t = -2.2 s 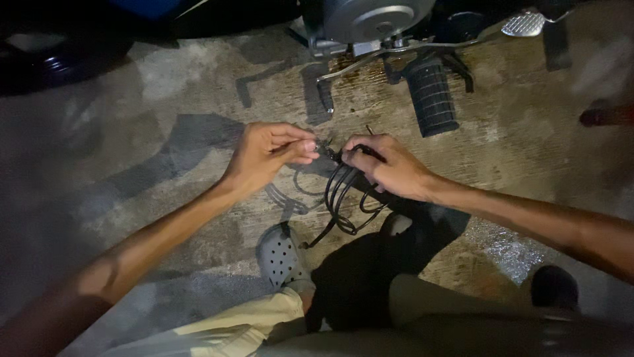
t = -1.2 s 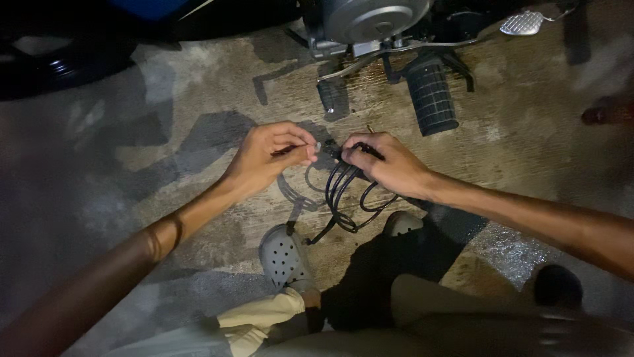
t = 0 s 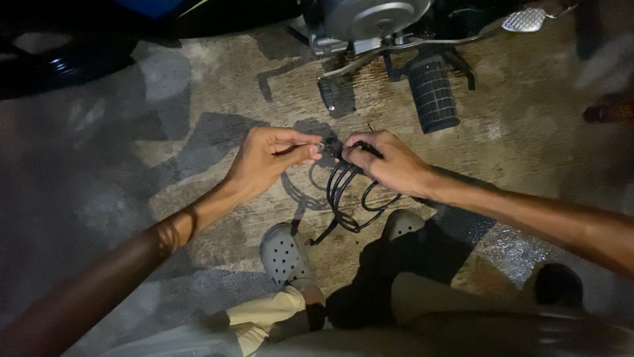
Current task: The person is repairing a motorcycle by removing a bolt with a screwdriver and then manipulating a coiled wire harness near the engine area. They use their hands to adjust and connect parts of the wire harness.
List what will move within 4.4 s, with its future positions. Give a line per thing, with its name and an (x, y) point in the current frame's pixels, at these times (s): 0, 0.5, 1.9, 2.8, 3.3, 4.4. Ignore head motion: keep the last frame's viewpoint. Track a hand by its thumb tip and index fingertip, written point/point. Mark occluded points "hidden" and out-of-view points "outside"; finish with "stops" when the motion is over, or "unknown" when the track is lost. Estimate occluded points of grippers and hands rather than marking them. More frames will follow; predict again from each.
left hand: (311, 151)/(318, 139) (310, 151)/(317, 139) (305, 156)/(317, 141) (296, 150)/(310, 140) (302, 141)/(322, 135) (308, 145)/(324, 142)
right hand: (352, 155)/(346, 160) (351, 154)/(343, 158) (346, 141)/(335, 152) (349, 140)/(333, 148) (345, 137)/(334, 145) (346, 136)/(336, 138)

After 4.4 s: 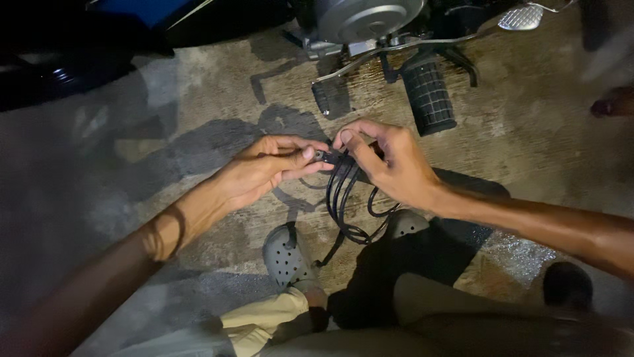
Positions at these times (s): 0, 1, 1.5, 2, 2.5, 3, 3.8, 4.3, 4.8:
coiled black cable: (352, 193) (344, 186) (351, 171) (347, 167) (348, 175) (344, 183) (344, 184) (339, 184) (338, 188)
small metal clip nut: (319, 156) (319, 136) (328, 150) (329, 186) (329, 181) (331, 173) (316, 158) stops
left hand: (311, 151)/(327, 148) (308, 145)/(323, 136) (318, 159)/(321, 147) (319, 194)/(317, 184) (317, 189)/(325, 170) (316, 181)/(326, 167) (307, 162)/(319, 148) stops
right hand: (348, 141)/(339, 143) (350, 134)/(337, 139) (339, 177)/(344, 160) (337, 206)/(351, 186) (337, 205)/(346, 186) (338, 203)/(343, 184) (334, 199)/(331, 182) (332, 198)/(337, 187) (331, 197)/(330, 191)

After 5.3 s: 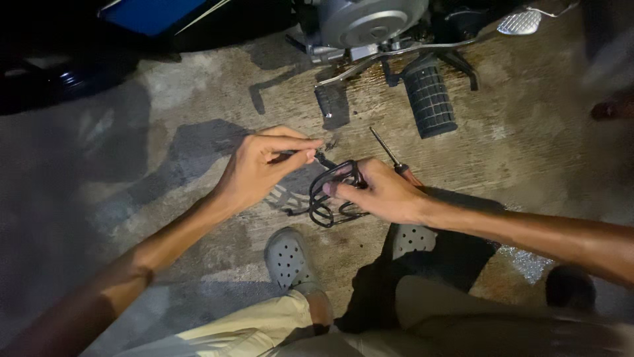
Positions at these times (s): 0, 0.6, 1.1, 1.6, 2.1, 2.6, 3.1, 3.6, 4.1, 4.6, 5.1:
small metal clip nut: (317, 153) (319, 153) (321, 151) (322, 143) (320, 143) (323, 147) (318, 141) (315, 149) (315, 134) (316, 134) (320, 153)
left hand: (308, 158)/(319, 142) (309, 157)/(322, 142) (309, 156)/(319, 142) (310, 146)/(317, 134) (308, 151)/(316, 137) (311, 154)/(317, 141) (307, 145)/(321, 133) (303, 152)/(317, 143) (308, 150)/(313, 136) (309, 148)/(315, 139) (312, 165)/(316, 158)
right hand: (329, 190)/(331, 193) (329, 188)/(334, 196) (333, 187)/(338, 195) (331, 179)/(332, 186) (329, 177)/(338, 186) (329, 178)/(337, 187) (331, 177)/(341, 185) (336, 180)/(340, 189) (335, 169)/(334, 186) (332, 168)/(334, 185) (331, 186)/(337, 192)

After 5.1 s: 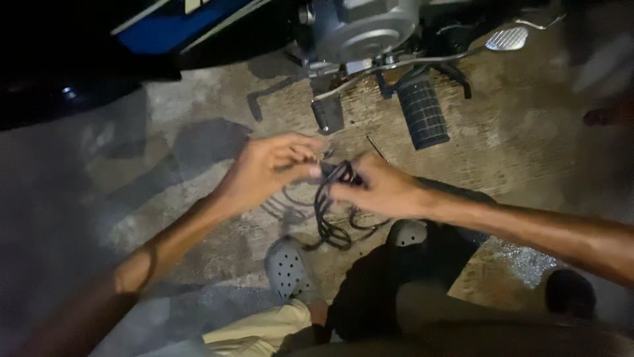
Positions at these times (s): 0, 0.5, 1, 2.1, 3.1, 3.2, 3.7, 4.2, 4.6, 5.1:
coiled black cable: (340, 203) (334, 198) (361, 189) (377, 208) (348, 196) stops
small metal clip nut: (319, 162) (317, 156) (310, 153) (338, 121) (369, 67) (381, 5) outside outside outside hidden
small metal bolt: (333, 150) (333, 150) (333, 150) (333, 150) hidden hidden hidden (406, 174) (441, 46) outside
left hand: (312, 173)/(316, 166) (311, 155)/(317, 146) (306, 154)/(312, 143) (328, 129)/(336, 117) (364, 65)/(373, 53) (374, 15)/(382, 2) outside outside outside outside
right hand: (330, 194)/(336, 200) (324, 186)/(328, 199) (323, 181)/(327, 191) (364, 169)/(365, 185) (345, 156)/(344, 147) (342, 164)/(342, 152) (364, 195)/(364, 181) (418, 179)/(409, 163) (451, 61)/(447, 43) outside

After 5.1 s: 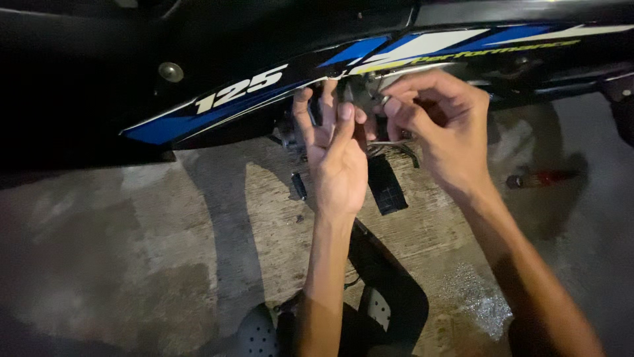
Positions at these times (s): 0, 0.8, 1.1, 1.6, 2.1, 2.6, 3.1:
small metal bolt: (382, 99) (398, 85) (406, 83) (398, 86) (343, 80) (340, 81) (362, 89)
left hand: (347, 119)/(313, 90) (356, 104)/(327, 90) (374, 105)/(335, 90) (377, 102)/(328, 86) (353, 114)/(322, 87) (351, 117)/(326, 91) (353, 117)/(331, 96)
right hand: (391, 107)/(387, 93) (406, 92)/(407, 86) (415, 93)/(415, 83) (410, 94)/(410, 82) (357, 94)/(352, 77) (352, 90)/(353, 73) (370, 98)/(369, 84)

